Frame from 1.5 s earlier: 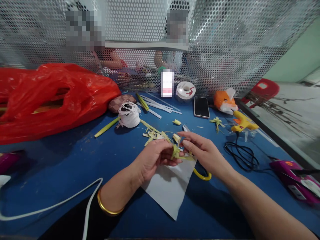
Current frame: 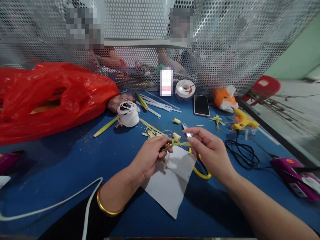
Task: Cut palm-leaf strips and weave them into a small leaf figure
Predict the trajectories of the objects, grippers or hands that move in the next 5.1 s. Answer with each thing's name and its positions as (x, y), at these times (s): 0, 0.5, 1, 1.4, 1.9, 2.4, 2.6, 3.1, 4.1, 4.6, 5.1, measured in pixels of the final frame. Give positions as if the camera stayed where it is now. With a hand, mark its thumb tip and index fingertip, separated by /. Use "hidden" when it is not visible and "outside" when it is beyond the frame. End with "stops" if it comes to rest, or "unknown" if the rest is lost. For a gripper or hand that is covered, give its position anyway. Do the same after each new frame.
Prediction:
partly woven palm-leaf figure: (174, 143) (171, 140) (171, 145) (172, 145) (171, 144) (174, 147) (177, 149) (177, 143) (181, 147) (179, 148) (182, 153)
left hand: (169, 136)/(172, 142) (159, 132)/(163, 139) (166, 136)/(168, 144) (168, 135)/(165, 145) (168, 134)/(167, 143) (171, 136)/(171, 145) (174, 138)/(174, 146) (173, 132)/(173, 143) (182, 144)/(184, 139) (180, 142)/(180, 140) (187, 148)/(188, 154)
right hand: (188, 137)/(183, 134) (187, 137)/(182, 137) (174, 151)/(177, 156) (177, 151)/(173, 150) (180, 149)/(178, 148) (177, 141)/(179, 149) (180, 141)/(182, 147) (187, 136)/(189, 142) (187, 137)/(192, 147) (185, 136)/(189, 145) (182, 140)/(187, 149)

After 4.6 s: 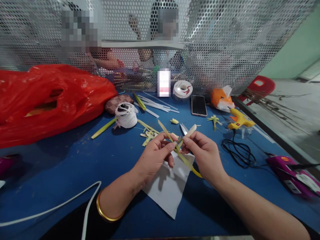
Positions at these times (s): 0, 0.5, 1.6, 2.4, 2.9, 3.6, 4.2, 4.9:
partly woven palm-leaf figure: (177, 148) (179, 154) (182, 135) (171, 135) (175, 140) (171, 144) (166, 131) (162, 125)
left hand: (178, 142)/(177, 141) (184, 149)/(186, 155) (192, 132)/(189, 135) (180, 132)/(179, 137) (187, 142)/(184, 148) (190, 153)/(188, 157) (169, 119)/(174, 132) (165, 120)/(167, 124)
right hand: (182, 137)/(186, 145) (180, 141)/(185, 149) (179, 119)/(186, 128) (175, 105)/(175, 101) (163, 126)/(168, 131) (159, 127)/(162, 134) (172, 126)/(170, 131) (173, 109)/(170, 110)

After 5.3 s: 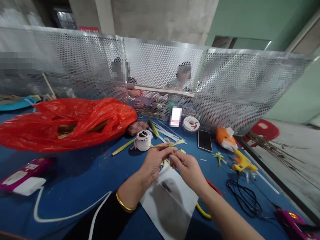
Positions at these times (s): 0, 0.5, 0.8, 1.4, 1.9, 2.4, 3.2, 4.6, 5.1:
partly woven palm-leaf figure: (170, 149) (170, 149) (172, 150) (174, 153) (174, 152) (174, 152) (179, 157) (182, 169) (181, 167)
left hand: (176, 148)/(174, 145) (174, 148)/(172, 146) (170, 143)/(174, 147) (179, 153)/(175, 153) (178, 151)/(175, 152) (179, 152)/(175, 154) (181, 153)/(181, 158) (187, 168)/(187, 172) (187, 168)/(185, 174)
right hand: (171, 155)/(173, 166) (169, 159)/(174, 170) (180, 145)/(177, 152) (180, 148)/(182, 155) (183, 146)/(185, 154) (180, 147)/(181, 154) (178, 148)/(179, 156) (176, 156)/(177, 160) (177, 155)/(180, 159)

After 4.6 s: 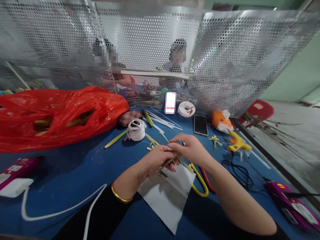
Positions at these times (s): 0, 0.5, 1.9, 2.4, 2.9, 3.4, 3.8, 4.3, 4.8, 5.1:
partly woven palm-leaf figure: (175, 156) (175, 154) (167, 139) (164, 135) (164, 136) (164, 135) (164, 137) (162, 138) (170, 143) (169, 141)
left hand: (181, 154)/(181, 159) (180, 154)/(179, 161) (166, 134)/(166, 137) (166, 135)/(167, 131) (168, 137)/(167, 137) (165, 134)/(167, 133) (168, 138)/(168, 136) (166, 137)/(164, 137) (170, 141)/(175, 145) (169, 142)/(168, 139)
right hand: (169, 143)/(170, 147) (170, 142)/(173, 146) (173, 141)/(174, 147) (160, 145)/(160, 154) (162, 148)/(165, 159) (165, 140)/(167, 151) (171, 136)/(171, 137) (169, 142)/(167, 146) (172, 135)/(170, 138) (170, 135)/(172, 138)

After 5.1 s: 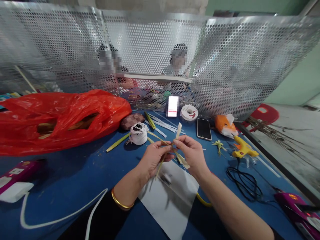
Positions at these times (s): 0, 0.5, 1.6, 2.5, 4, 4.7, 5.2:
partly woven palm-leaf figure: (173, 145) (173, 149) (174, 156) (172, 148) stops
left hand: (172, 147)/(171, 144) (179, 152)/(176, 153) (183, 162)/(182, 166) (173, 147)/(175, 145) (180, 150)/(178, 147) (174, 144)/(175, 143) (174, 143)/(172, 144)
right hand: (174, 140)/(176, 143) (174, 142)/(177, 146) (173, 148)/(173, 153) (178, 143)/(179, 147) (175, 144)/(176, 147) (177, 143)/(178, 147) (178, 140)/(178, 145)

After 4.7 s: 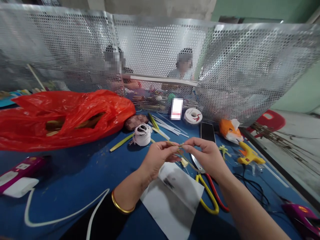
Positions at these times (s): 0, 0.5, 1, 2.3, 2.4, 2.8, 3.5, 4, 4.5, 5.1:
partly woven palm-leaf figure: (178, 147) (178, 149) (170, 139) (173, 142) (173, 142) (172, 145) (180, 156) (182, 158) (179, 154) (172, 147)
left hand: (179, 146)/(180, 146) (179, 146)/(177, 147) (171, 141)/(169, 136) (174, 144)/(176, 140) (175, 144)/(175, 141) (176, 144)/(174, 144) (184, 152)/(183, 158) (190, 164)/(190, 171) (180, 143)/(183, 153) (173, 141)/(173, 145)
right hand: (183, 146)/(183, 150) (184, 143)/(183, 148) (171, 151)/(170, 152) (181, 141)/(181, 143) (181, 141)/(180, 144) (181, 147)/(179, 153) (183, 142)/(183, 144) (177, 150)/(181, 155) (184, 140)/(178, 145) (189, 138)/(187, 136)

